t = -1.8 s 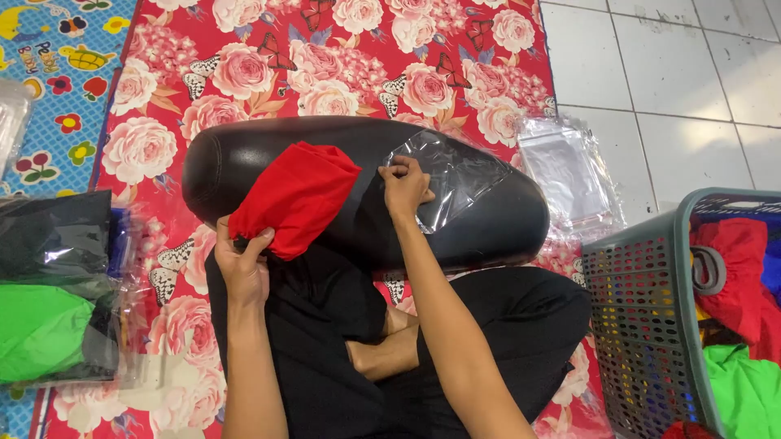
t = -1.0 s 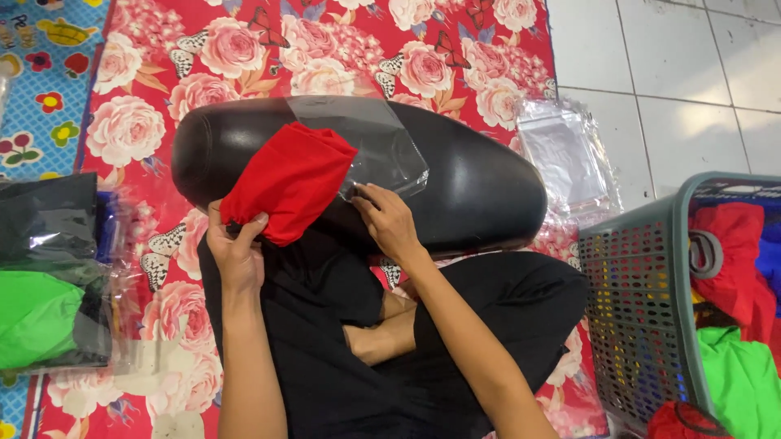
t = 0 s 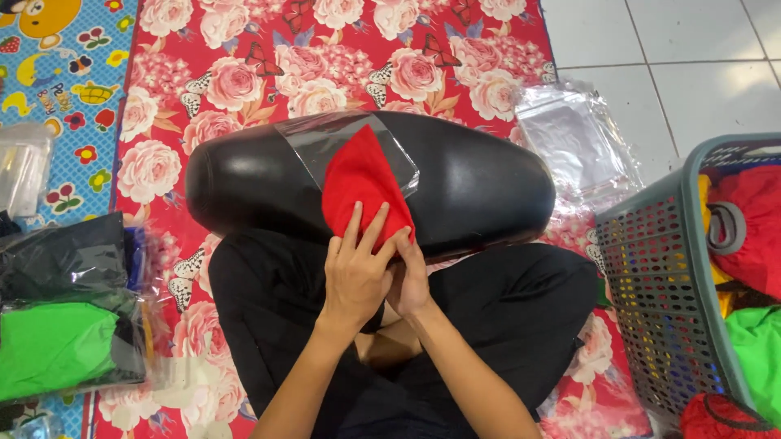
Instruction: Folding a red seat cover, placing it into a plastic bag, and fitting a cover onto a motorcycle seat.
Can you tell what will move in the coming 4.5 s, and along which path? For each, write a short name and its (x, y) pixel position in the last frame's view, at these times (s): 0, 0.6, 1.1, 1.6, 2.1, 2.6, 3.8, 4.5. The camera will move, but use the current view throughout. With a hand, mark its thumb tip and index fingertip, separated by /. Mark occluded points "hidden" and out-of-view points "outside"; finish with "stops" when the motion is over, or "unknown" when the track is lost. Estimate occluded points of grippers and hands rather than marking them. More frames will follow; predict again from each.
red seat cover: (365, 189) (375, 216) (358, 233) (364, 241) (381, 227) (385, 228) stops
left hand: (398, 244)/(408, 227) (320, 199)/(314, 180) (316, 195)/(314, 214) (328, 191)/(323, 216) (342, 234)/(328, 217) (345, 236)/(343, 235) (335, 243)/(325, 242) (334, 226)/(336, 251)
right hand: (399, 234)/(389, 217) (405, 238)/(408, 228) (396, 228)/(391, 221) (398, 224)/(397, 234) (423, 212)/(414, 224) (424, 211)/(415, 226) (422, 210)/(411, 224) (424, 211)/(414, 219)

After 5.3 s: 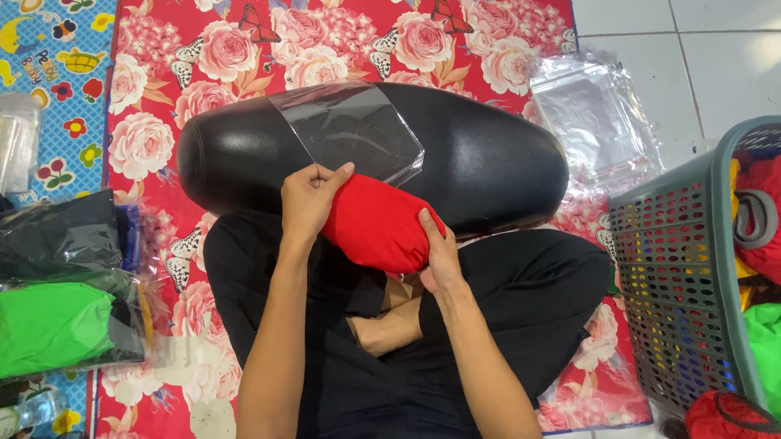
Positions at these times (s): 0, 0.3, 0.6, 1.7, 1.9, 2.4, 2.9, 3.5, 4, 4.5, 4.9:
red seat cover: (379, 224) (379, 221) (374, 226) (383, 210) (384, 209) (383, 210) (380, 214) (382, 212) (380, 219) (466, 182) (488, 175)
left hand: (348, 166)/(343, 183) (318, 174)/(341, 178) (365, 238)/(351, 205) (330, 221)/(324, 215) (327, 212)/(327, 210) (331, 199)/(327, 203) (336, 191)/(325, 191) (352, 178)/(347, 190) (313, 164)/(324, 209) (373, 203)/(369, 167) (378, 197)/(373, 185)
right hand: (413, 200)/(404, 211) (417, 198)/(406, 209) (404, 196)/(412, 208) (401, 234)/(410, 210) (400, 235)/(408, 212) (396, 233)/(406, 213) (394, 237)/(403, 219) (396, 230)/(402, 216) (412, 214)/(407, 223) (498, 193)/(489, 201) (520, 192)/(509, 196)

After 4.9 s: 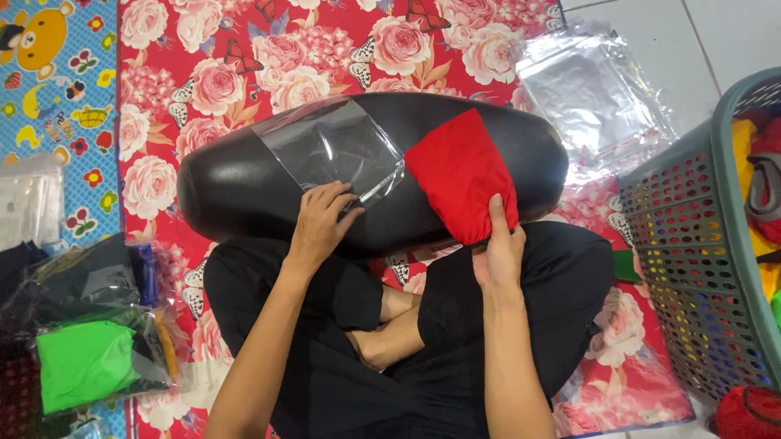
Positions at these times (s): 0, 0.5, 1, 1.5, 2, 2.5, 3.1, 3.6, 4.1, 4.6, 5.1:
red seat cover: (461, 174) (456, 177) (455, 178) (454, 178) (455, 179) (390, 201) (375, 208) (403, 189) (393, 194) (326, 174) (392, 238)
clear plastic bag: (332, 151) (328, 150) (325, 148) (324, 145) (316, 144) (293, 181) (314, 173) (425, 171) (407, 172) (332, 165) (324, 148)
left hand: (361, 209)/(354, 198) (343, 208)/(336, 210) (334, 193)/(339, 164) (340, 190)/(338, 189) (317, 193)/(329, 182) (260, 231)/(260, 237) (302, 193)/(299, 209) (460, 239)/(459, 243) (395, 279)/(403, 215) (347, 232)/(346, 207) (347, 196)/(340, 199)
right hand: (494, 188)/(488, 193) (490, 188)/(483, 192) (487, 191)/(482, 193) (487, 191)/(481, 193) (488, 191)/(482, 194) (411, 223)/(413, 228) (397, 222)/(398, 230) (421, 217)/(422, 212) (409, 198)/(412, 202) (354, 182)/(357, 184) (407, 226)/(411, 231)

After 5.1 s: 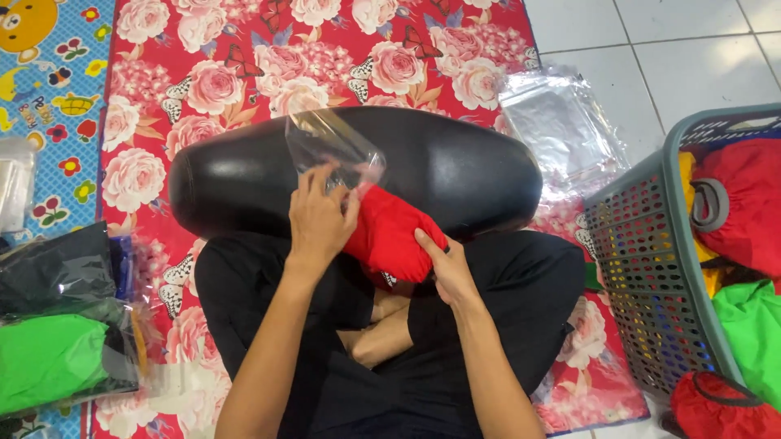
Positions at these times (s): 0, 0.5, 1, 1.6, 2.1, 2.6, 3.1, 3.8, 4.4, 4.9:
red seat cover: (393, 235) (405, 265) (417, 261) (413, 261) (411, 259) (415, 254) (420, 244) (408, 238) (416, 244) (429, 254)
clear plastic bag: (332, 149) (340, 150) (366, 154) (349, 163) (350, 166) (361, 164) (361, 162) (352, 159) (372, 168) (371, 167)
left hand: (354, 193)/(346, 195) (358, 190)/(360, 189) (379, 200)/(370, 176) (356, 169)/(340, 117) (369, 144)/(345, 106) (392, 217)/(378, 162) (387, 196)/(382, 188) (377, 194)/(383, 182) (372, 193)/(374, 181) (391, 203)/(388, 190)
right hand: (409, 223)/(410, 230) (431, 257)/(428, 265) (441, 253)/(439, 260) (435, 251)/(431, 261) (432, 249)/(430, 261) (436, 244)/(434, 256) (434, 236)/(435, 242) (424, 227)/(425, 236) (432, 234)/(431, 241) (445, 246)/(444, 252)

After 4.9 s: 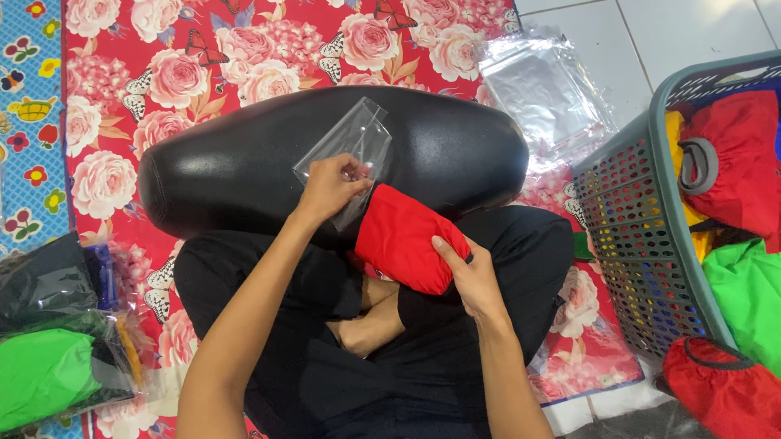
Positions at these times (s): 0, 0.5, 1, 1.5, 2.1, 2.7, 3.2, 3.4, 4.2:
left hand: (371, 188)/(366, 175) (379, 181)/(392, 167) (377, 186)/(387, 178) (393, 190)/(397, 187) (377, 187)/(381, 185) (395, 185)/(384, 182) (392, 187)/(392, 181) (392, 182)/(395, 178) (404, 190)/(403, 164)
right hand: (426, 231)/(426, 236) (420, 237)/(421, 238) (419, 227)/(418, 233) (410, 230)/(412, 232) (411, 225)/(411, 232) (409, 226)/(410, 231) (406, 231)/(407, 238) (406, 231)/(407, 235) (412, 224)/(414, 224)

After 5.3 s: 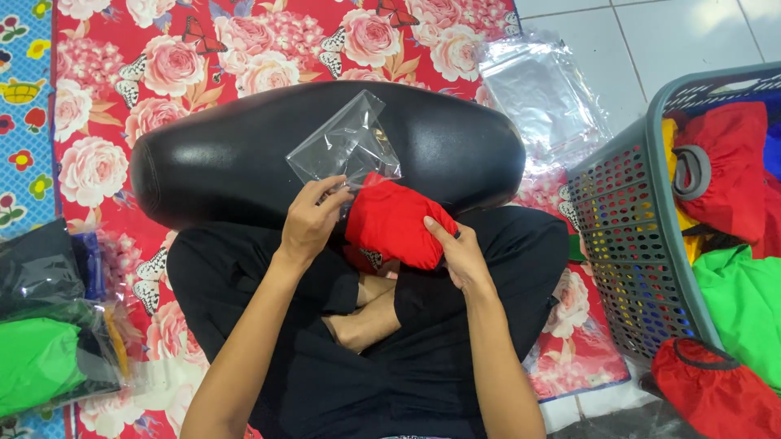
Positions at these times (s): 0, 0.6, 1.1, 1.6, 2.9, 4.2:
red seat cover: (398, 222) (402, 214) (404, 212) (398, 206) (414, 209) (412, 200)
clear plastic bag: (345, 146) (340, 149) (334, 150) (336, 149) (358, 142) (387, 165)
left hand: (339, 190)/(351, 192) (334, 210)/(351, 189) (353, 222)/(371, 188) (358, 232)/(397, 200) (353, 226)/(389, 188) (413, 256)/(431, 248)
right hand: (420, 213)/(421, 221) (430, 204)/(430, 218) (422, 208)/(422, 216) (423, 216)/(423, 219) (441, 205)/(435, 203) (433, 219)/(435, 220)

